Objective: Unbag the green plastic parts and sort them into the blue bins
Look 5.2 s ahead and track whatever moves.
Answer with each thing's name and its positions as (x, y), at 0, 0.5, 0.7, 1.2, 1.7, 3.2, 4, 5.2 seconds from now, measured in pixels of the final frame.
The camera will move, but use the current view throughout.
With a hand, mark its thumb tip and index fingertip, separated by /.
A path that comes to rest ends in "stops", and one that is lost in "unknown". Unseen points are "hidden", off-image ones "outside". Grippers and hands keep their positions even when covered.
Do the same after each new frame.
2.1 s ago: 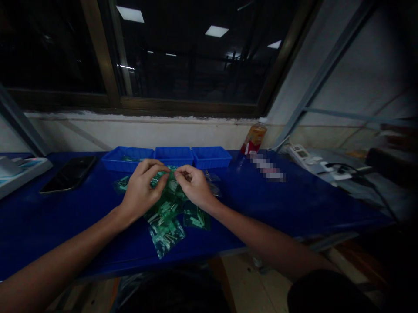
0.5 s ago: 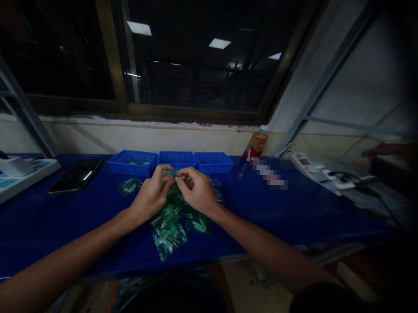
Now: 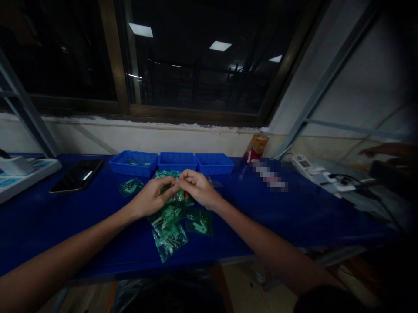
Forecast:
small clear bag of green plastic parts: (176, 192) (176, 198) (177, 200) (173, 205) (173, 207) (171, 177) (176, 176) (160, 180)
left hand: (179, 187)/(180, 192) (180, 194)/(180, 197) (180, 194)/(180, 199) (181, 195)/(177, 203) (180, 195)/(181, 204) (169, 166)/(170, 169) (174, 175)/(178, 181) (164, 176)/(167, 170)
right hand: (176, 181)/(180, 183) (175, 189)/(181, 189) (173, 190)/(181, 191) (175, 192)/(179, 192) (174, 192)/(179, 192) (183, 177)/(174, 175) (181, 177)/(175, 175) (204, 159)/(203, 166)

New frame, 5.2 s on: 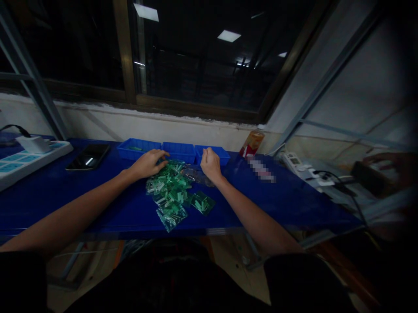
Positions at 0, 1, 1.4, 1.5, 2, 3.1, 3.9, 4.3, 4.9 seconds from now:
empty clear plastic bag: hidden (190, 167) (178, 160) (177, 155) (180, 156) (181, 156) (180, 164) (177, 163) (183, 160)
left hand: (166, 162)/(170, 157) (173, 165)/(175, 165) (176, 154)/(177, 163) (175, 156)/(175, 159) (172, 162)/(182, 160) (175, 165)/(179, 164) (175, 164)/(178, 164) (175, 162)/(178, 167) (172, 163)/(173, 163)
right hand: (203, 150)/(201, 156) (195, 157)/(192, 160) (181, 164)/(176, 163) (179, 165)/(174, 165) (186, 157)/(182, 161) (182, 160)/(181, 161) (183, 158)/(180, 165) (182, 163)/(179, 163) (181, 165)/(184, 154)

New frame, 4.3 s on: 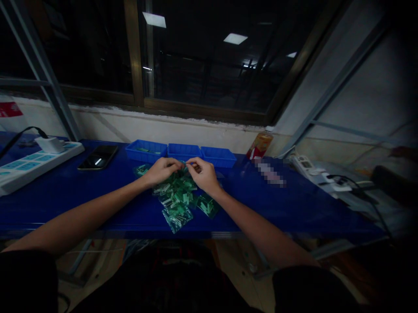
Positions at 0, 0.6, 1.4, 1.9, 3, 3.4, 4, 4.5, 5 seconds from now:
small clear bag of green plastic parts: (177, 171) (177, 171) (177, 171) (177, 171) (173, 168) (170, 170) (181, 152) (175, 155) (179, 154)
empty clear plastic bag: (184, 165) (190, 161) (228, 125) (202, 148) hidden hidden hidden hidden hidden
left hand: (182, 163)/(185, 169) (178, 165)/(180, 165) (178, 173)/(178, 166) (180, 175)/(179, 169) (172, 167)/(171, 159) (166, 168)/(168, 165) (173, 157)/(177, 157) (171, 144)/(174, 156) (175, 157)/(174, 154)
right hand: (188, 165)/(186, 165) (188, 166)/(190, 156) (225, 129)/(226, 130) (205, 149)/(204, 149) (182, 163)/(180, 162) (173, 174)/(171, 168) (189, 152)/(186, 149) (186, 159)/(179, 157) (187, 147)/(180, 158)

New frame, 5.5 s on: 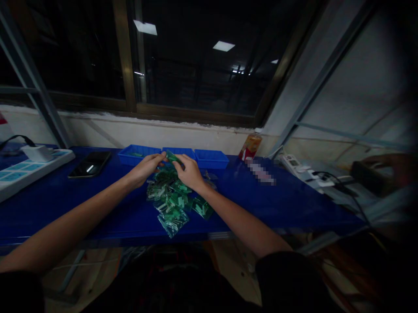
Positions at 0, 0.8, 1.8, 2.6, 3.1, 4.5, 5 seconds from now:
small clear bag of green plastic parts: (171, 157) (169, 163) (178, 162) (171, 161) (168, 167) (164, 160) (171, 170)
left hand: (167, 153)/(169, 160) (167, 163)/(167, 162) (174, 167)/(173, 169) (168, 163)/(171, 159) (166, 155)/(165, 165) (162, 148)/(160, 161) (176, 173)/(174, 173)
right hand: (175, 162)/(170, 158) (170, 169)/(167, 157) (180, 165)/(176, 160) (175, 155)/(170, 164) (175, 169)/(164, 159) (172, 164)/(168, 159) (175, 159)/(173, 169)

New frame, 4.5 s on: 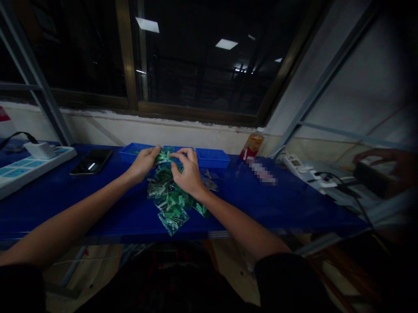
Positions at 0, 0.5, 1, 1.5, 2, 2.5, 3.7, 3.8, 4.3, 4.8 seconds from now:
small clear bag of green plastic parts: (165, 158) (172, 169) (167, 163) (171, 160) (177, 157) (168, 160) (167, 171) (167, 172) (167, 176) (167, 176)
small clear bag of green plastic parts: (136, 173) (136, 173) hidden hidden hidden hidden (142, 172) (144, 173) (165, 164) (168, 160)
left hand: (163, 147)/(161, 159) (177, 172)/(175, 171) (164, 149)/(168, 167) (168, 158)/(169, 158) (171, 157)/(173, 155) (164, 161)/(167, 150) (138, 174)/(138, 166) (140, 176)/(141, 165) (160, 163)/(161, 161) (164, 151)/(168, 169)
right hand: (173, 163)/(169, 157) (176, 158)/(174, 168) (171, 165)/(163, 163) (176, 153)/(171, 165) (177, 160)/(176, 164) (181, 166)/(173, 154) (166, 173)/(167, 168) (166, 175)/(167, 168) (175, 154)/(171, 168) (175, 161)/(169, 162)

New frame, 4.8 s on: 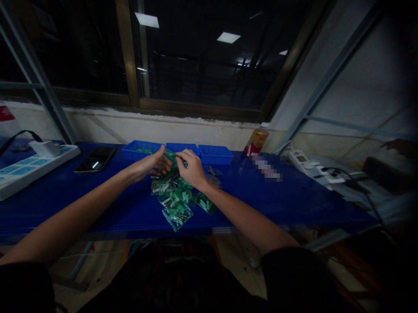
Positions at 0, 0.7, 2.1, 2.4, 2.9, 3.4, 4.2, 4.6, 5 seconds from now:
small clear bag of green plastic parts: (171, 156) (165, 150) (169, 158) (175, 158) (174, 153) (178, 155) (167, 152) (181, 160) (174, 153)
left hand: (167, 148)/(171, 166) (168, 153)/(166, 150) (166, 146)/(167, 152) (174, 162)/(174, 147) (169, 148)/(175, 159) (170, 158)/(174, 157) (166, 151)/(168, 155) (171, 163)/(182, 159) (166, 146)/(173, 159)
right hand: (178, 158)/(172, 159) (188, 145)/(184, 157) (177, 159)/(171, 157) (183, 147)/(175, 158) (181, 155)/(174, 151) (185, 145)/(175, 158) (180, 162)/(172, 155) (180, 150)/(177, 157) (180, 156)/(172, 153)

